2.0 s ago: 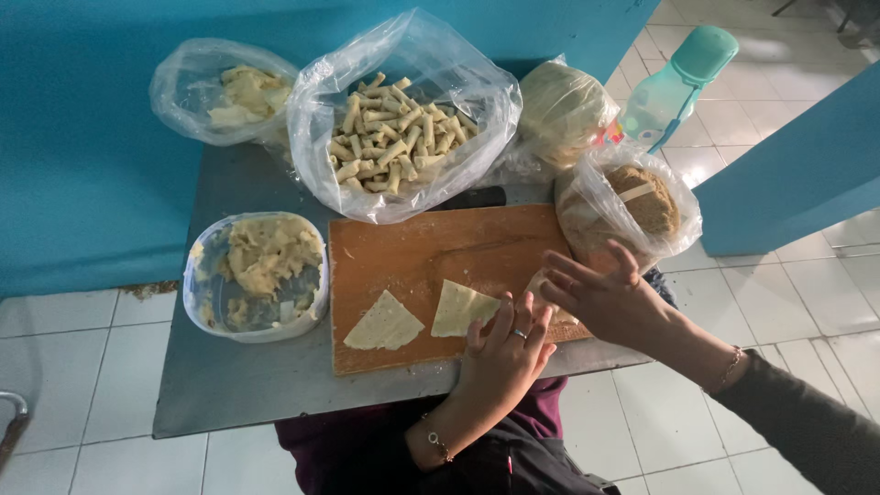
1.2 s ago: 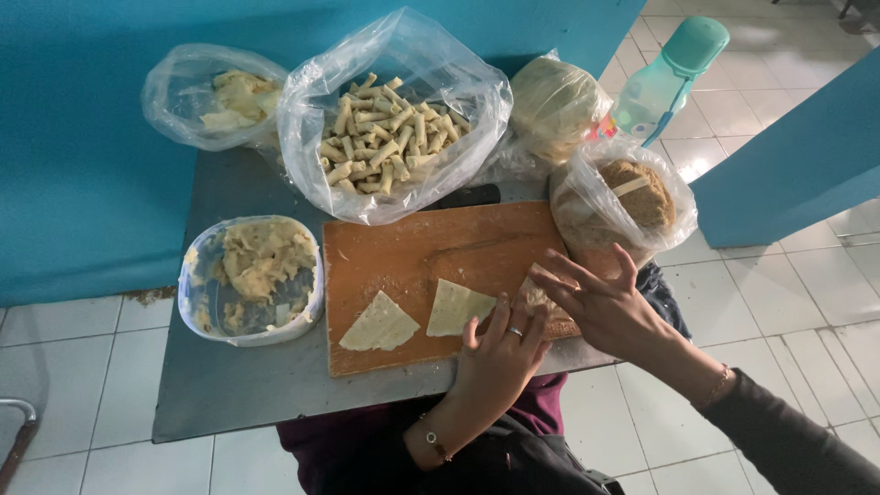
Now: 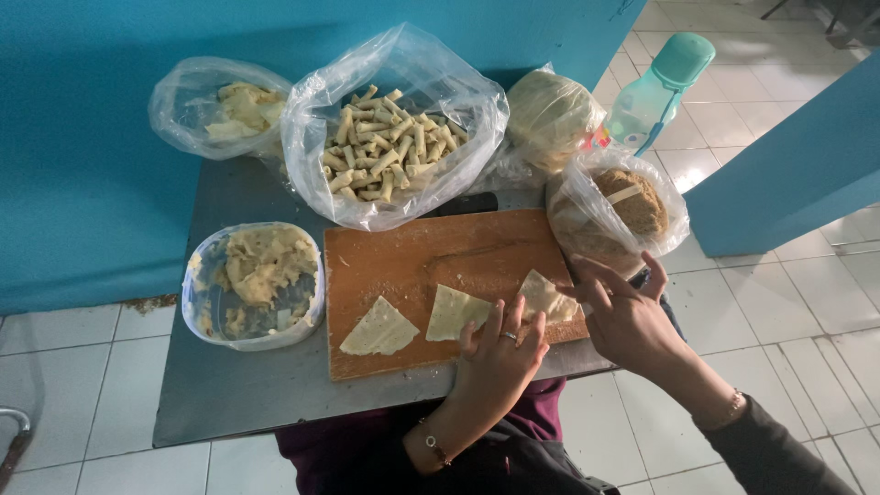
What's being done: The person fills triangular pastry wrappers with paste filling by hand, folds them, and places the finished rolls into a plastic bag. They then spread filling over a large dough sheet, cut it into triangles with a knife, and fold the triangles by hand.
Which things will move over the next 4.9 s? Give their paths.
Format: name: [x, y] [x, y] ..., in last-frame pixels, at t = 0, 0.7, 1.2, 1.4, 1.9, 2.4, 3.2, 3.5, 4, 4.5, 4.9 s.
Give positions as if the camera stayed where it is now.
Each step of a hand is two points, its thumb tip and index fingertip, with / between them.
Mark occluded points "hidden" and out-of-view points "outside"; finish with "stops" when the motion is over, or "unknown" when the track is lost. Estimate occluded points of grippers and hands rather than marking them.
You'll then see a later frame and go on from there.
right hand: [593, 307]/[564, 279] [574, 323]/[538, 289] [589, 309]/[555, 278] [594, 308]/[562, 281] [587, 329]/[554, 292] [570, 329]/[548, 298] [586, 326]/[556, 286] [605, 310]/[589, 282] [609, 193]/[626, 199] [607, 189]/[615, 186] [622, 205]/[622, 196]

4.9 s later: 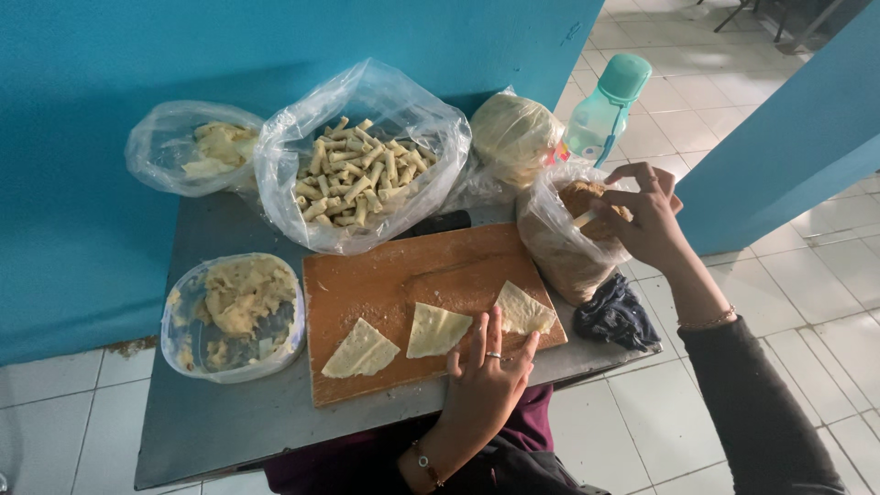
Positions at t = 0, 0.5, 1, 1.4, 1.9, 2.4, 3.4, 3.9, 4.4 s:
small pale plastic spoon: [584, 217] [634, 195] [503, 285] [467, 297] [465, 297] [438, 300] [401, 312] [544, 294] [558, 301]
left hand: [529, 367]/[534, 332] [527, 370]/[530, 334] [429, 365]/[428, 339] [421, 367]/[426, 333] [429, 365]/[428, 335] [357, 383]/[369, 352] [353, 387]/[355, 351] [480, 356]/[503, 320] [502, 332]/[532, 307]
right hand: [593, 213]/[592, 205] [672, 188]/[668, 197] [540, 264]/[537, 264] [494, 279]/[507, 283] [492, 281]/[500, 281] [471, 278]/[472, 271] [434, 291]/[436, 284] [594, 286]/[592, 279] [600, 301]/[597, 293]

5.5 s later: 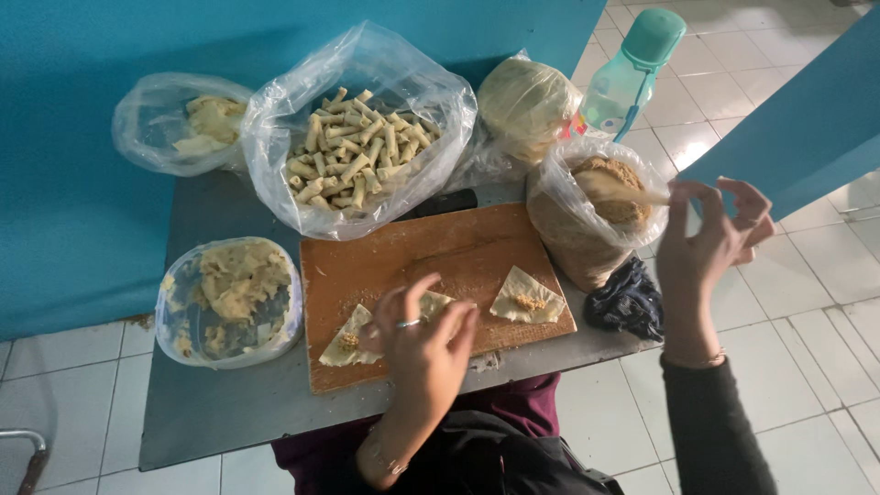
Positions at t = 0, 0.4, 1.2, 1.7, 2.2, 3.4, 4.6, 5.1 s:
small pale plastic spoon: [633, 194] [608, 191] stops
left hand: [475, 314]/[461, 310] [431, 335]/[404, 328] [444, 331]/[437, 304] [446, 337]/[441, 317] [444, 339]/[444, 320] [435, 326]/[432, 315] [436, 316]/[430, 310] [428, 323]/[429, 303]
right hand: [683, 201]/[684, 199] [468, 314]/[484, 293] [455, 326]/[463, 288] [474, 336]/[463, 295] [469, 343]/[446, 309] [456, 322]/[453, 313] [447, 316]/[446, 309] [462, 315]/[439, 306]

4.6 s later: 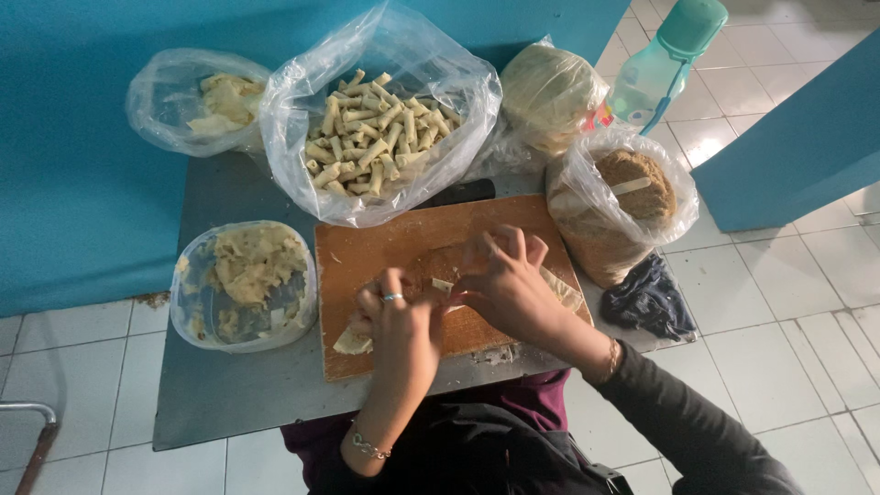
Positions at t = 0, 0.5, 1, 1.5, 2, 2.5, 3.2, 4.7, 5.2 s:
triangular pastry wrapper: [443, 289] [444, 289] [444, 290] [441, 279] [441, 272] [420, 181] hidden hidden hidden
triangular pastry wrapper: [353, 336] [353, 336] [353, 336] [353, 336] [353, 336] [353, 336] [374, 331] [369, 325] [367, 325]
left hand: [447, 307]/[441, 300] [439, 313]/[441, 293] [430, 320]/[436, 300] [421, 309]/[421, 274] [421, 309]/[424, 272] [339, 332]/[332, 320] [357, 338]/[345, 333] [372, 355]/[370, 319] [362, 339]/[357, 321]
right hand: [458, 307]/[458, 300] [473, 307]/[451, 297] [473, 307]/[445, 290] [460, 297]/[438, 269] [457, 288]/[437, 277] [429, 207]/[421, 182] [417, 333]/[431, 317] [401, 342]/[407, 303] [401, 344]/[408, 303]

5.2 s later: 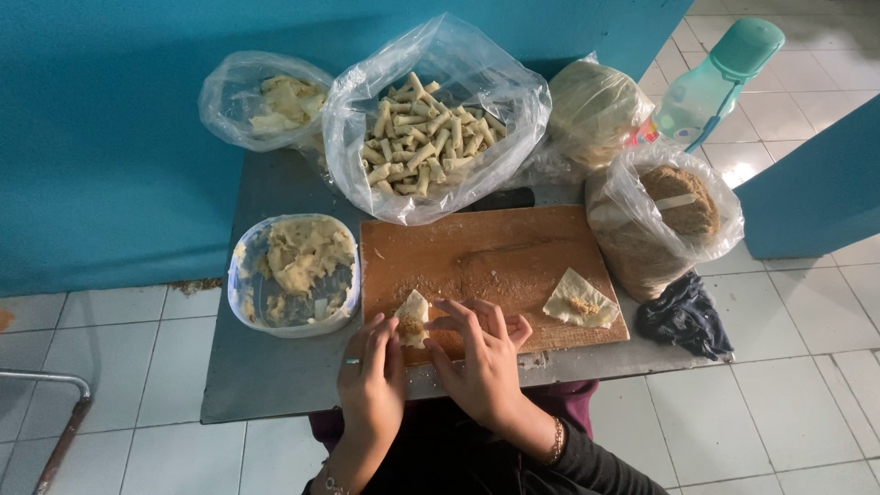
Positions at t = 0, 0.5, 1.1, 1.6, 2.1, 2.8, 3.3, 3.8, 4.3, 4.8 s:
triangular pastry wrapper: [411, 318] [415, 312] [414, 312] [414, 315] [415, 307] [414, 306] [414, 304] [413, 302] [412, 304] [407, 291]
left hand: [392, 336]/[390, 317] [409, 331]/[409, 302] [413, 347]/[408, 317] [405, 332]/[402, 323] [408, 326]/[394, 319] [396, 339]/[400, 316] [391, 339]/[397, 318] [391, 335]/[394, 322] [401, 335]/[401, 302] [401, 323]/[398, 288]
right hand: [429, 343]/[439, 304] [431, 345]/[443, 305] [425, 357]/[431, 299] [425, 343]/[411, 299] [423, 336]/[420, 318] [425, 332]/[420, 314] [426, 331]/[418, 318] [424, 324]/[415, 313] [438, 332]/[417, 293] [436, 313]/[418, 285]

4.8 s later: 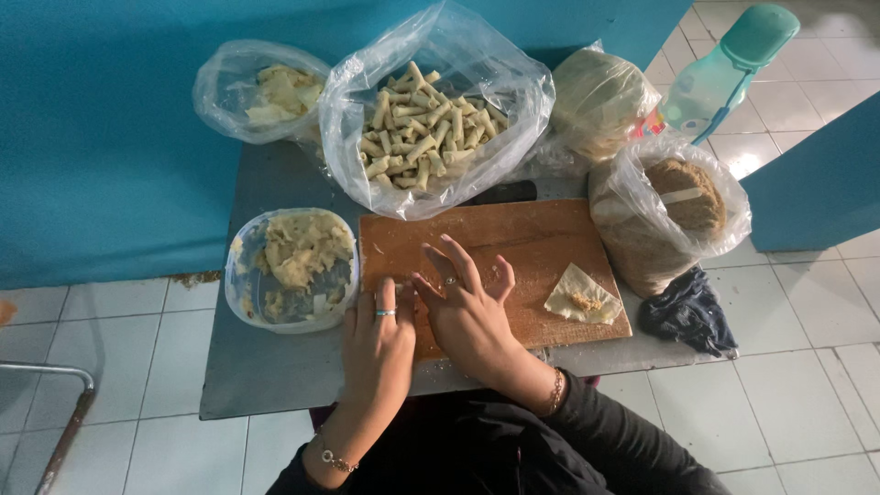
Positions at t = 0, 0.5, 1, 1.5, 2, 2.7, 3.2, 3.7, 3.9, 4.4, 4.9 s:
triangular pastry wrapper: [582, 298] [582, 298] [582, 298] [582, 298] [576, 298] [577, 290] [573, 290] [573, 292] [571, 290] [569, 286] [563, 283]
left hand: [401, 318]/[398, 283] [377, 309]/[386, 271] [323, 338]/[360, 314] [470, 361]/[435, 311] [542, 313]/[526, 293] [563, 303]/[570, 276] [559, 313]/[564, 289] [550, 313]/[558, 298] [559, 317]/[551, 309] [560, 309]/[557, 302] [555, 302]/[547, 302]
right hand: [436, 308]/[418, 280] [421, 293]/[413, 279] [457, 213]/[459, 146] [616, 274]/[647, 223] [595, 315]/[610, 300] [589, 309]/[611, 280] [576, 304]/[592, 270] [580, 334]/[593, 275] [579, 326]/[581, 279] [578, 309]/[577, 290] [568, 305]/[570, 294]

